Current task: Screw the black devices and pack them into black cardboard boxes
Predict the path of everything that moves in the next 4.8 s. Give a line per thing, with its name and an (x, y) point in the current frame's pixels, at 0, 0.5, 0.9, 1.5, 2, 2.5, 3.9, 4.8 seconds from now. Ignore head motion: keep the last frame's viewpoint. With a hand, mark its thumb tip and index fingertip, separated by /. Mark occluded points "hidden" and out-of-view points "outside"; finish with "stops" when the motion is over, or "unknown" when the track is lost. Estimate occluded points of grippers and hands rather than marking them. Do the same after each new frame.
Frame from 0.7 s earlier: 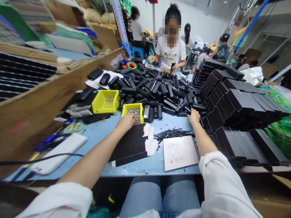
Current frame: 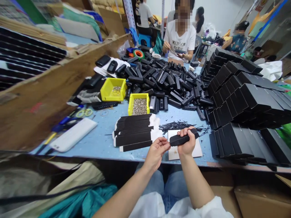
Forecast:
black device: (183, 137) (191, 148) (186, 140) (187, 139) (187, 139) (187, 139) (164, 140) hidden
black cardboard box: (136, 146) (136, 146) (139, 142) (157, 152) (158, 152) (140, 137) (163, 143) (165, 141)
black device: hidden hidden hidden hidden hidden (193, 117) (176, 118) (176, 118)
left hand: (169, 145)/(166, 140) (156, 146)/(154, 137) (146, 144)/(144, 144) (161, 158)/(164, 146) (167, 154)/(160, 133) (131, 132)/(133, 130) (167, 148)/(162, 133) (171, 147)/(162, 128)
right hand: (189, 132)/(186, 128) (181, 142)/(182, 140) (185, 135)/(189, 128) (172, 141)/(167, 138) (165, 149)/(159, 141) (197, 120)/(197, 117) (189, 118)/(189, 117) (168, 144)/(163, 137)

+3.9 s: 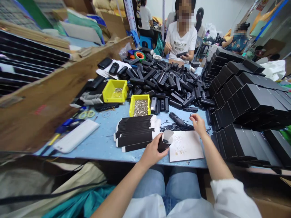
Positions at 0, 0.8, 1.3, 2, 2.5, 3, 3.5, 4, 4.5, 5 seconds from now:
black cardboard box: (164, 144) (165, 142) (272, 141) hidden hidden hidden hidden hidden hidden hidden
black device: (176, 119) (176, 119) (176, 119) (178, 134) (185, 139) (186, 147) (185, 140) (185, 140) (185, 140) (185, 143)
black cardboard box: hidden hidden hidden hidden (140, 144) (140, 144) (140, 157) (156, 154) (160, 154) (153, 157)
right hand: (190, 119)/(190, 117) (168, 145)/(164, 138) (263, 147)/(279, 137) (180, 137)/(181, 128) (192, 133)/(190, 129) (183, 144)/(184, 141) (174, 145)/(174, 137) (169, 146)/(165, 143) (165, 151)/(160, 144) (188, 148)/(182, 144)

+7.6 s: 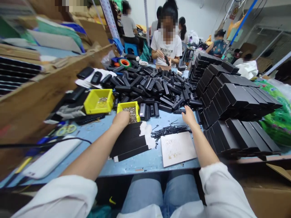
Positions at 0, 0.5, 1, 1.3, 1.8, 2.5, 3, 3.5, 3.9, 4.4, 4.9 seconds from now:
black device: hidden (180, 119) (172, 149) (183, 143) (177, 145) (178, 145) (178, 145) (178, 145) (182, 148) (151, 152) hidden
black cardboard box: hidden hidden (131, 154) (131, 154) (131, 154) (142, 166) (155, 162) (155, 163) (147, 156) (150, 157) (154, 149)
right hand: (183, 114)/(185, 108) (181, 122)/(183, 115) (177, 152)/(178, 141) (188, 137)/(187, 132) (182, 138)/(180, 134) (161, 152)/(161, 141) (167, 150)/(161, 146) (160, 159)/(154, 152) (180, 151)/(181, 142) (161, 140)/(160, 134) (169, 131)/(170, 125)

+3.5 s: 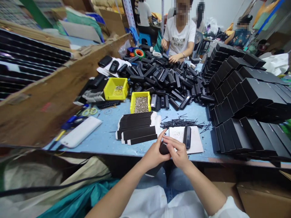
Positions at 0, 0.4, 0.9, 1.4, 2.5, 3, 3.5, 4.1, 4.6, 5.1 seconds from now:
black device: (187, 137) (191, 140) (161, 138) hidden hidden hidden hidden hidden hidden hidden
black cardboard box: (164, 149) (156, 142) (159, 144) (163, 137) (170, 143) (248, 130) hidden hidden hidden hidden
black device: hidden hidden hidden hidden hidden hidden (188, 105) (186, 134) (184, 137) (191, 137)
left hand: (172, 154)/(166, 131) (151, 136)/(154, 134) (162, 149)/(154, 135) (167, 142)/(159, 126) (168, 136)/(163, 126) unknown
right hand: (169, 146)/(163, 140) (188, 142)/(188, 134) (170, 130)/(169, 124) (178, 122)/(179, 117) (167, 155)/(176, 129) (232, 127)/(239, 116) (186, 109)/(191, 104) (196, 126)/(189, 126) (189, 128)/(184, 132) (190, 131)/(193, 129)

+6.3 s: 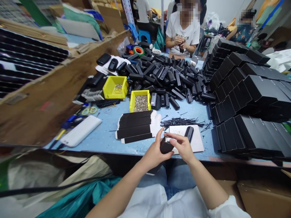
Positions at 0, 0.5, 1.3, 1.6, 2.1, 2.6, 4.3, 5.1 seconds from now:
black device: (189, 134) (188, 139) (160, 135) hidden hidden hidden hidden hidden
black cardboard box: (165, 147) (156, 145) (160, 139) (162, 135) (165, 137) (289, 159) hidden hidden
left hand: (173, 151)/(163, 128) (149, 133)/(150, 129) (164, 141)/(158, 129) (166, 140)/(159, 125) (169, 140)/(161, 123) (200, 142)/(197, 128) unknown
right hand: (169, 142)/(164, 136) (189, 143)/(186, 136) (182, 113)/(183, 114) (168, 132)/(168, 129) (167, 132)/(163, 130) (264, 163)/(280, 144) (190, 131)/(190, 128) (193, 124)/(191, 124)

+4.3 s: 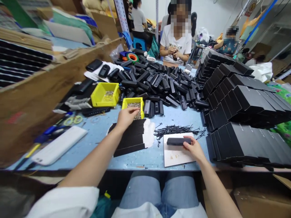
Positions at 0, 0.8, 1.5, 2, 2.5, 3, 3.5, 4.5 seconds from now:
black device: (179, 142) (184, 142) (183, 143) (182, 144) (180, 144) (180, 144) (183, 149) (148, 144)
black cardboard box: hidden (129, 149) (129, 149) (120, 152) (145, 163) (157, 159) (150, 157) (147, 148)
right hand: (186, 140)/(186, 137) (190, 135)/(187, 133) (191, 135)/(184, 137) (183, 137)/(188, 130) (156, 165)/(158, 162) (161, 154)/(154, 148) (184, 151)/(180, 144) (162, 124)/(163, 123)

